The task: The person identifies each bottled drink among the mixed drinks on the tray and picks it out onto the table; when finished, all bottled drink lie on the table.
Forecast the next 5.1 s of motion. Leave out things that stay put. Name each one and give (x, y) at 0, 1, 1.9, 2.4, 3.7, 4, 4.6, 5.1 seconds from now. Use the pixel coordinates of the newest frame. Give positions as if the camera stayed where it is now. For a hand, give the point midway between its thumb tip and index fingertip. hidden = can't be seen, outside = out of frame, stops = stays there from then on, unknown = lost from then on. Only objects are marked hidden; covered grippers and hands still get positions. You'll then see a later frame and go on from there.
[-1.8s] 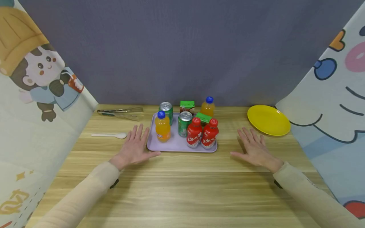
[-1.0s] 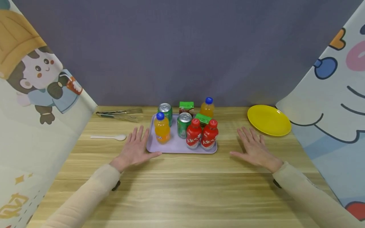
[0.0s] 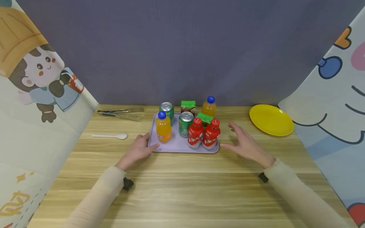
red drink bottle: (212, 134) (212, 134) (212, 133) (212, 134) (226, 128) (229, 125) (229, 121) (228, 116)
right hand: (228, 133) (214, 132) (212, 133) (212, 133) (228, 128) (230, 124) (231, 119) (231, 115)

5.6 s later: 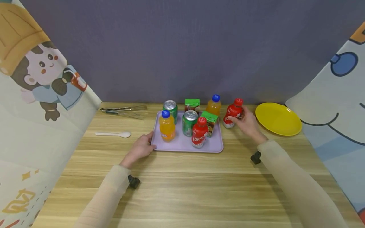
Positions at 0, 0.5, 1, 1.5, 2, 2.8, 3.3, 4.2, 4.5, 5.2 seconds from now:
right hand: (235, 111) (236, 111) (238, 109) (242, 109) (240, 110) (224, 108) (221, 105) (217, 102) stops

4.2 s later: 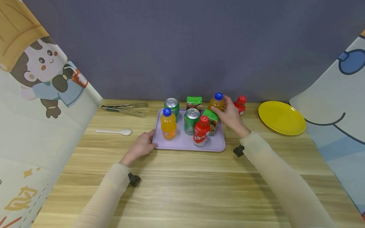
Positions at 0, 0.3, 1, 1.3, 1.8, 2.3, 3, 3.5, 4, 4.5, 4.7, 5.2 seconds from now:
orange soda bottle with blue cap: (216, 106) (216, 106) (217, 105) (218, 102) (222, 98) (226, 96) (232, 99) (237, 104) (242, 110) (249, 114) (250, 116) (254, 118)
right hand: (219, 101) (219, 102) (220, 101) (222, 97) (226, 91) (231, 88) (237, 91) (242, 96) (247, 103) (254, 108) (256, 109) (261, 111)

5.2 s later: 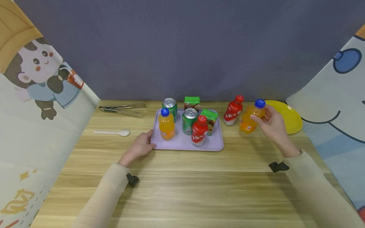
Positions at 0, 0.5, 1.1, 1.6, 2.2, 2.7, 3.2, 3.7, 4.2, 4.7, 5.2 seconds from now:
right hand: (258, 110) (259, 108) (257, 106) (257, 105) (261, 105) (262, 110) (242, 117) (222, 124) (208, 128) (202, 128) (200, 128)

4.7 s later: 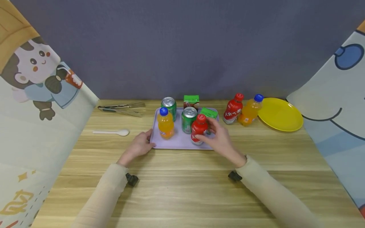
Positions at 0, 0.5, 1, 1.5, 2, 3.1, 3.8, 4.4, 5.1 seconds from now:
red drink bottle: (199, 130) (199, 130) (200, 130) (205, 131) (213, 130) (234, 124) (237, 124) stops
right hand: (202, 127) (199, 127) (201, 127) (206, 127) (215, 127) (237, 122) (239, 120) (240, 119) (246, 116)

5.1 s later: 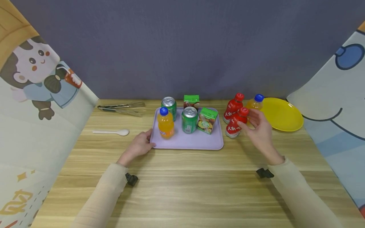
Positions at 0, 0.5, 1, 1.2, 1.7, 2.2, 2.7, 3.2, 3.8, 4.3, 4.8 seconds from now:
right hand: (247, 116) (248, 120) (226, 123) (216, 124) (200, 123) (186, 126) (175, 126) (168, 122) (166, 120) (165, 120) (166, 123)

